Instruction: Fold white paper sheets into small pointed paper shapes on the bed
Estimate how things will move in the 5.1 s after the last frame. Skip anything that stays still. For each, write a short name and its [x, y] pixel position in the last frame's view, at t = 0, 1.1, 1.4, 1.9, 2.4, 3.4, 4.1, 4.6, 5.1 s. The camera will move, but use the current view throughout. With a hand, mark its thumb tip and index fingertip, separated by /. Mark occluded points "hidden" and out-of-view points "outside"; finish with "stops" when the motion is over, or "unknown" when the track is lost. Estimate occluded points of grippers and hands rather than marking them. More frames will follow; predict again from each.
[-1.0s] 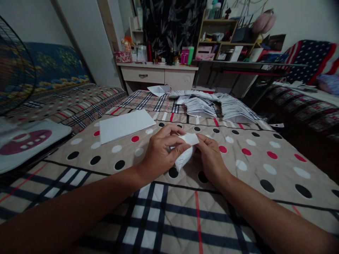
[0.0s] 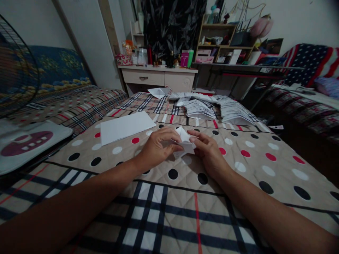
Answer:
small folded white paper: [184, 143] [184, 152] [184, 152] [183, 154] [182, 165] [176, 140] [175, 145] [176, 154] [172, 157]
left hand: [185, 147]/[181, 146] [185, 147]/[179, 154] [186, 145]/[183, 149] [186, 146]/[180, 138] [189, 162]/[177, 165] [179, 135]/[177, 139] [180, 135]/[176, 140] [179, 135]/[175, 146] [175, 130]/[170, 150]
right hand: [190, 138]/[188, 133] [188, 141]/[189, 145] [187, 141]/[189, 144] [186, 142]/[195, 151] [181, 150]/[192, 151] [175, 150]/[181, 151] [179, 145]/[180, 150] [183, 143]/[188, 158] [177, 150]/[183, 161]

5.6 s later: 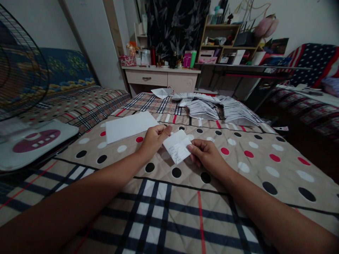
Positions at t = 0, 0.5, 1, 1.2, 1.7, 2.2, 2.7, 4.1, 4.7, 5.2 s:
small folded white paper: [177, 147] [180, 149] [181, 149] [181, 149] [180, 150] [180, 149] [179, 150] [181, 149] [182, 145] [189, 141]
left hand: [174, 127]/[171, 137] [180, 150]/[180, 136] [180, 151]/[178, 143] [179, 151]/[177, 147] [171, 151]/[173, 152] [168, 149]/[173, 155] [167, 150]/[174, 154] [174, 150]/[171, 146] [173, 136]/[172, 135] [183, 155]/[187, 141]
right hand: [186, 145]/[192, 156] [187, 149]/[189, 143] [187, 151]/[188, 145] [187, 152]/[187, 148] [191, 153]/[186, 154] [193, 155]/[185, 161] [196, 156]/[185, 159] [188, 153]/[192, 153] [187, 150]/[191, 153] [192, 142]/[198, 139]

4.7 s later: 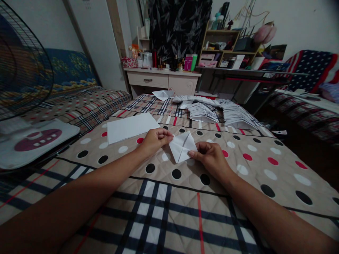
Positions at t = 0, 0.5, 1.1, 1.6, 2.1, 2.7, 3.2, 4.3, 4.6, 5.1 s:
small folded white paper: [182, 147] [189, 143] [183, 135] [183, 155] [185, 156] [184, 158] [183, 161] [182, 162] [183, 161] [184, 155]
left hand: [174, 138]/[172, 137] [184, 157]/[187, 143] [184, 139]/[178, 131] [180, 156]/[179, 146] [180, 159]/[181, 150] [179, 154]/[180, 154] [176, 154]/[179, 158] [175, 157]/[176, 160] [178, 158]/[178, 158] [184, 157]/[177, 153]
right hand: [188, 152]/[191, 155] [192, 144]/[198, 142] [189, 142]/[195, 135] [188, 151]/[187, 149] [188, 151]/[192, 151] [190, 155]/[187, 150] [194, 157]/[184, 162] [188, 162]/[187, 165] [185, 160]/[185, 155] [185, 157]/[191, 155]

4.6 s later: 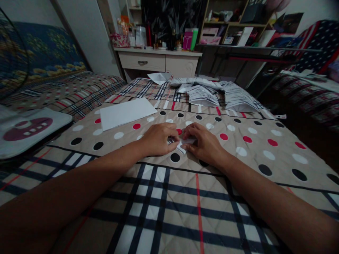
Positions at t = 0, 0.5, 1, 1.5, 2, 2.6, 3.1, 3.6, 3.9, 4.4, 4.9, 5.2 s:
small folded white paper: [182, 145] [183, 139] [179, 130] [182, 129] [183, 128] [184, 128] [184, 132] [184, 131] [183, 132] [178, 131] [183, 125] [180, 133]
left hand: [177, 142]/[177, 143] [183, 141]/[176, 138] [181, 131]/[180, 131] [184, 128]/[183, 127] [184, 130]/[184, 125] [182, 129]/[183, 127] [185, 133]/[185, 130] [187, 132]/[183, 130] [179, 123]/[178, 129] [175, 116]/[176, 123] [184, 127]/[181, 127] [190, 138]/[188, 138]
right hand: [184, 144]/[184, 139] [184, 141]/[190, 139] [187, 132]/[186, 132] [190, 130]/[188, 134] [195, 129]/[188, 126] [190, 130]/[185, 129] [186, 133]/[184, 131] [190, 131]/[189, 136] [191, 127]/[189, 133] [186, 133]/[187, 135] [196, 120]/[191, 127] [188, 129]/[189, 124]

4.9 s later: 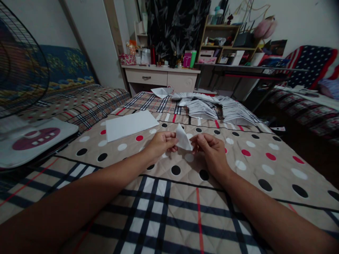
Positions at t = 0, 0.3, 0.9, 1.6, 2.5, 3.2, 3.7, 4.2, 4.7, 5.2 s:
small folded white paper: [183, 139] [180, 147] [180, 141] [174, 144] [183, 140] [189, 149] [184, 144] [180, 144] [185, 138] [182, 145]
left hand: [184, 141]/[181, 140] [189, 152]/[188, 152] [187, 144]/[181, 142] [172, 125]/[169, 142] [179, 141]/[180, 146] [182, 153]/[185, 147] [188, 151]/[180, 148] [187, 149]/[181, 140] [185, 142]/[182, 138] [180, 141]/[181, 137]
right hand: [195, 135]/[191, 141] [188, 143]/[189, 137] [186, 141]/[188, 146] [181, 145]/[186, 157] [187, 143]/[187, 150] [189, 142]/[192, 150] [186, 145]/[185, 145] [186, 144]/[184, 144] [193, 136]/[191, 137] [183, 149]/[181, 150]

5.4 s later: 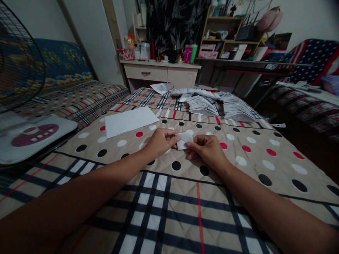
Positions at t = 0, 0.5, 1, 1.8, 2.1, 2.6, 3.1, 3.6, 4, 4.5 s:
small folded white paper: [184, 140] [182, 141] [185, 136] [182, 134] [185, 129] [187, 128] [188, 130] [188, 132] [185, 131] [190, 128]
left hand: [183, 139]/[185, 136] [178, 134]/[177, 143] [173, 123]/[166, 138] [180, 133]/[181, 133] [185, 134]/[184, 131] [186, 134]/[187, 132] [188, 126]/[190, 126] [190, 129]/[192, 130] [188, 129]/[190, 129] [185, 127]/[187, 128]
right hand: [183, 142]/[188, 148] [183, 144]/[191, 152] [190, 134]/[198, 149] [192, 130]/[191, 146] [183, 134]/[187, 137] [187, 127]/[189, 135] [190, 128]/[190, 131] [192, 132]/[190, 130] [193, 130]/[190, 132] [197, 130]/[193, 132]

